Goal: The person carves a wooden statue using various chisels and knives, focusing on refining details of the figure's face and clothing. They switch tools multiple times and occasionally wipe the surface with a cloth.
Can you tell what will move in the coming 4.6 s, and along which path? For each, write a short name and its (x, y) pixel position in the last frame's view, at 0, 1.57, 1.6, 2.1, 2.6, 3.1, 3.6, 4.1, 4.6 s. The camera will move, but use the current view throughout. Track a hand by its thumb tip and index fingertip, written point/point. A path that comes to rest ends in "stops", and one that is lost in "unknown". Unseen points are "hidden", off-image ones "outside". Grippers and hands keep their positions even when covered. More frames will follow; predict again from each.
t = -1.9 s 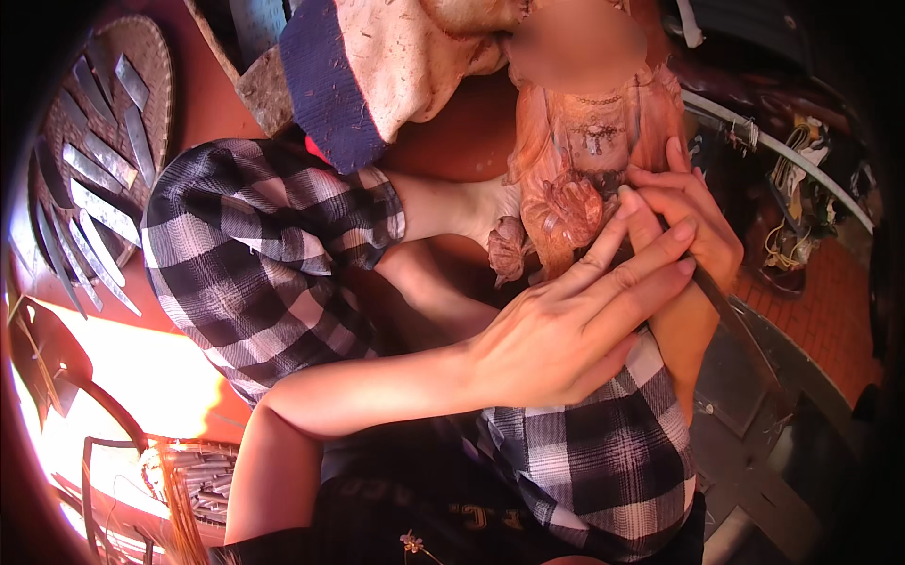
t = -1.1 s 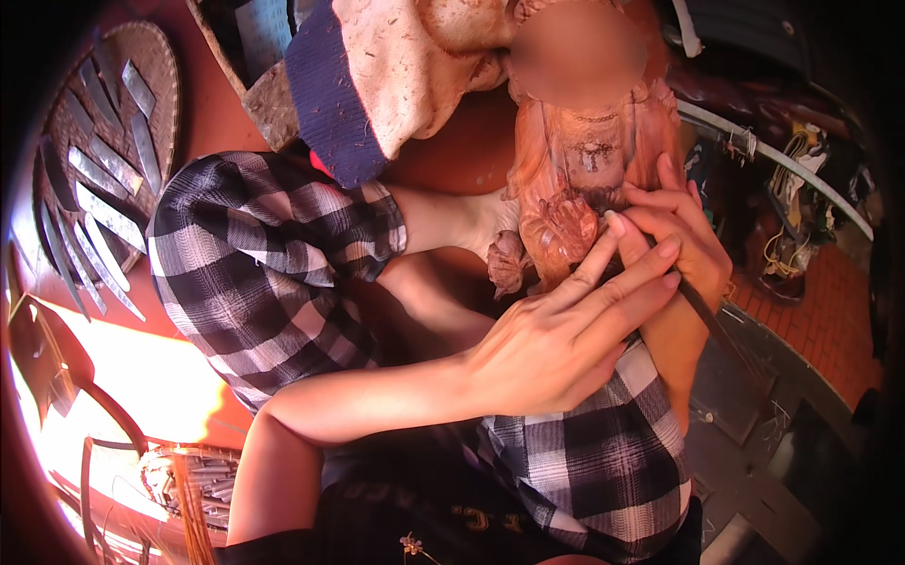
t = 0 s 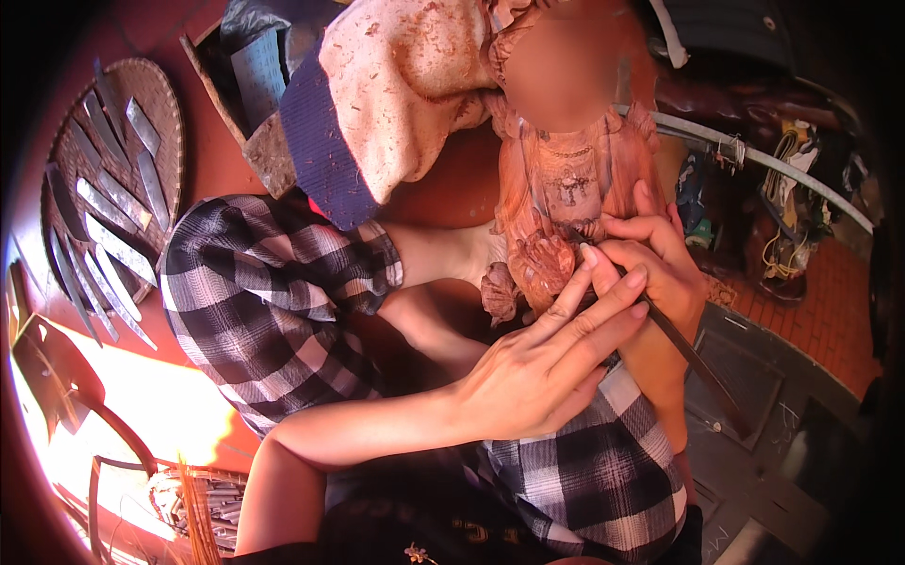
long flat metal chisel: (670, 331) (688, 331) (686, 334) (687, 322) (655, 333) (635, 337) (628, 337) stops
left hand: (584, 371)/(631, 306) (598, 381)/(647, 310) (598, 381)/(647, 310) (593, 368)/(653, 299) (592, 372)/(608, 340) (594, 373)/(620, 316) (579, 365)/(610, 320) stops
right hand: (592, 257)/(600, 246) (605, 251)/(612, 240) (604, 252)/(611, 241) (605, 236)/(611, 231) (603, 284)/(626, 287) (591, 274)/(611, 287) (583, 275)/(601, 282) (588, 268)/(604, 281) (585, 268)/(603, 280)

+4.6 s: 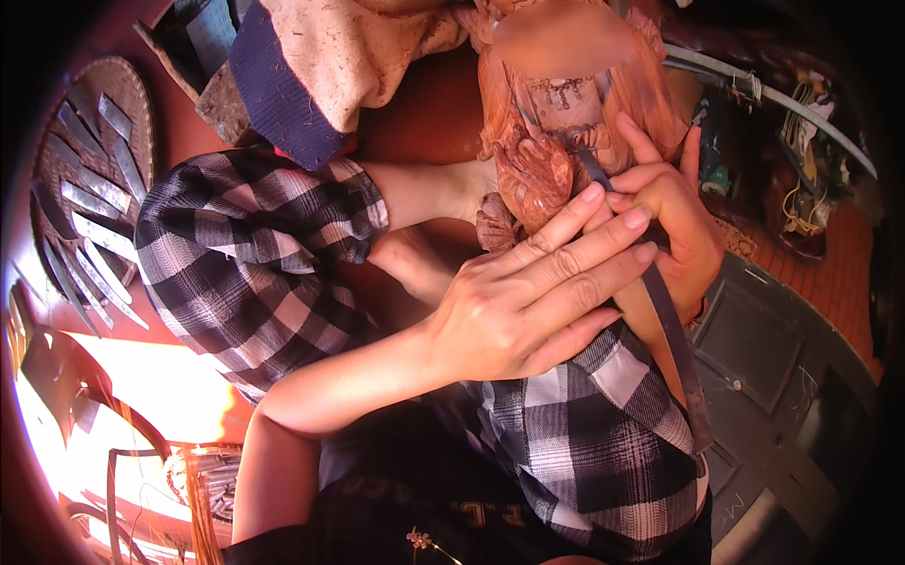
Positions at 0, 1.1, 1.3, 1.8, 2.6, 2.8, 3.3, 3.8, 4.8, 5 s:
long flat metal chisel: (653, 282) (671, 274) (676, 280) (667, 275) (659, 269) (668, 268) (663, 270) (663, 271) (656, 290) (658, 280)
left hand: (598, 311)/(631, 247) (612, 319)/(642, 239) (613, 324)/(641, 244) (614, 319)/(641, 240) (610, 317)/(635, 240) (609, 318)/(634, 242) (614, 312)/(635, 227) (613, 321)/(626, 233) (600, 319)/(623, 244) (605, 319)/(626, 241)

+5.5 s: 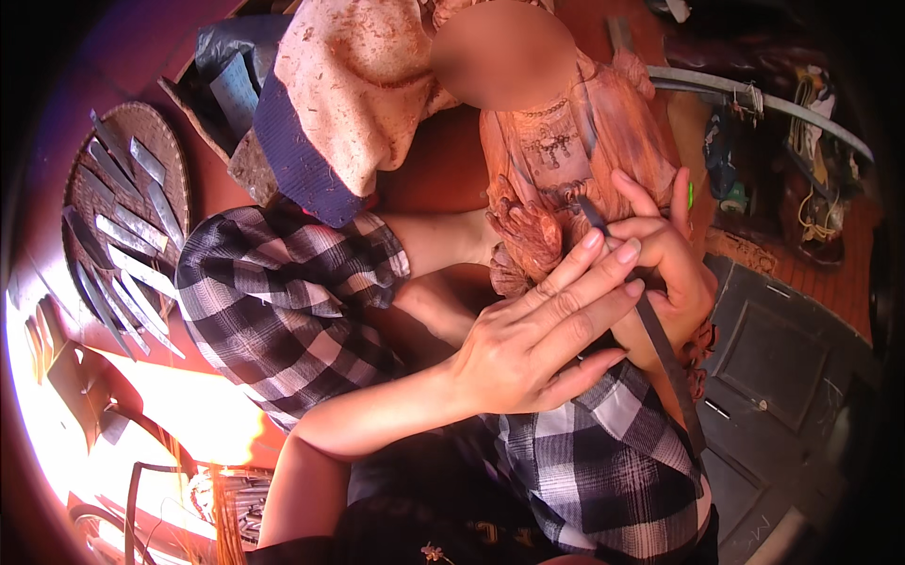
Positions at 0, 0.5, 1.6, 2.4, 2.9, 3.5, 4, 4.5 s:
long flat metal chisel: (651, 319) (652, 324) (634, 341) (644, 325) (642, 317) (634, 332) (638, 326) (641, 324)
right hand: (596, 248)/(621, 267) (597, 245)/(626, 263) (575, 239)/(598, 259) (576, 238)/(602, 255) (574, 237)/(602, 253) (567, 243)/(599, 257) (575, 245)/(598, 253) (580, 241)/(601, 248)

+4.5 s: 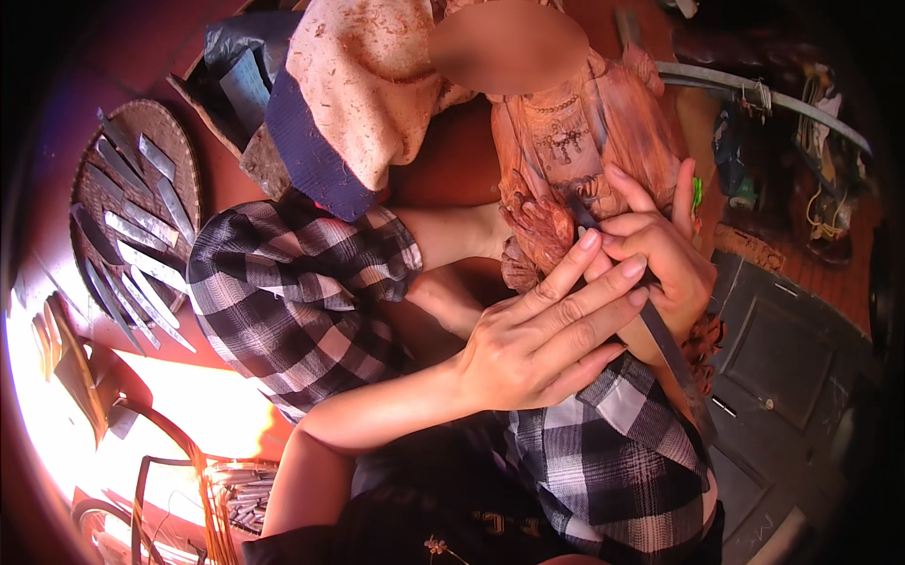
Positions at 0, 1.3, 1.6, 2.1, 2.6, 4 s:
long flat metal chisel: (652, 316) (650, 338) (645, 331) (650, 322) (653, 314) (664, 310)
right hand: (592, 232)/(613, 239) (592, 239)/(621, 258) (592, 232)/(619, 253) (594, 232)/(624, 253) (595, 227)/(616, 242) (606, 232)/(628, 243)

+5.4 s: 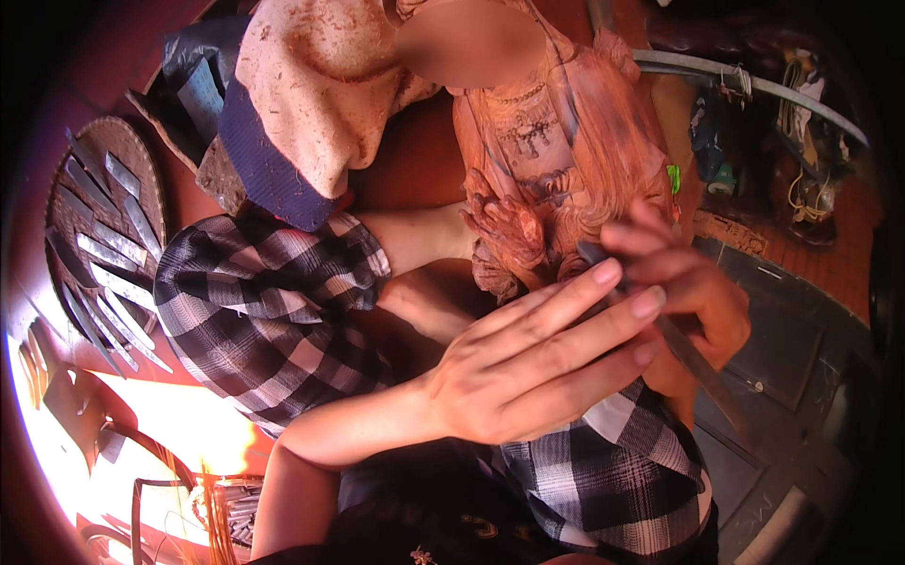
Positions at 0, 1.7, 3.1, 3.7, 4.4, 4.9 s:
long flat metal chisel: (670, 333) hidden (642, 314) (633, 317) (637, 316) (619, 320)
carved wooden statue: (563, 181) (577, 221) (565, 195) stops
left hand: (598, 372)/(627, 338) (591, 355)/(609, 337) (597, 380)/(638, 311) (614, 379)/(619, 296) (613, 377)/(617, 295) (606, 378)/(606, 297)

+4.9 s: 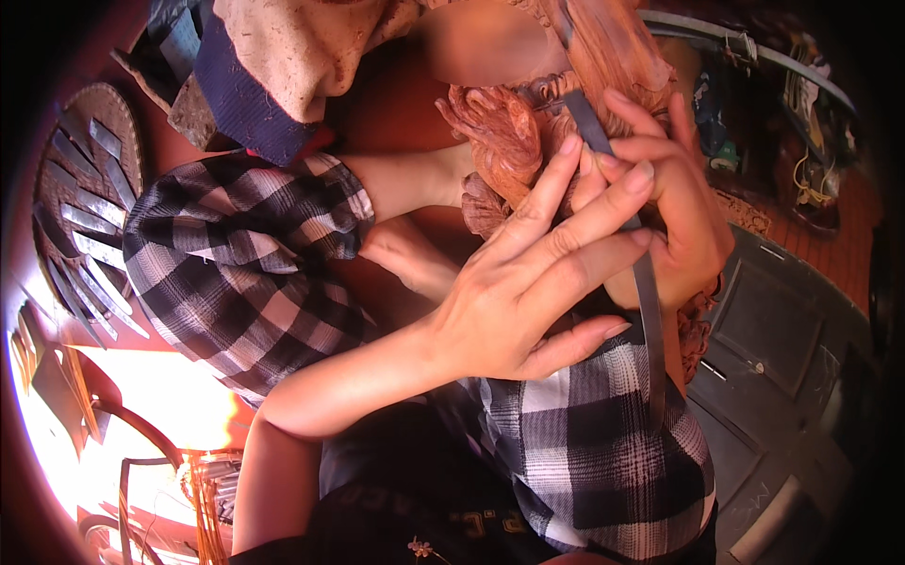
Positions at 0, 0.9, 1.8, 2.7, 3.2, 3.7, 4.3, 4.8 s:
long flat metal chisel: (641, 257) (666, 252) (646, 257) (733, 211) (441, 211) (416, 186) (493, 191) (500, 185)
left hand: (623, 330)/(624, 230) (635, 323)/(640, 221) (620, 324)/(625, 226) (591, 320)/(599, 264) (498, 181)/(491, 132) (483, 155)/(454, 119) (536, 150)/(507, 127) (535, 146)/(516, 130)
right hand: (588, 161)/(613, 160) (600, 159)/(619, 153) (593, 163)/(622, 173) (674, 223)/(670, 182) (235, 362)/(247, 323) (250, 419)/(302, 363) (384, 448)/(384, 375) (395, 435)/(382, 378)

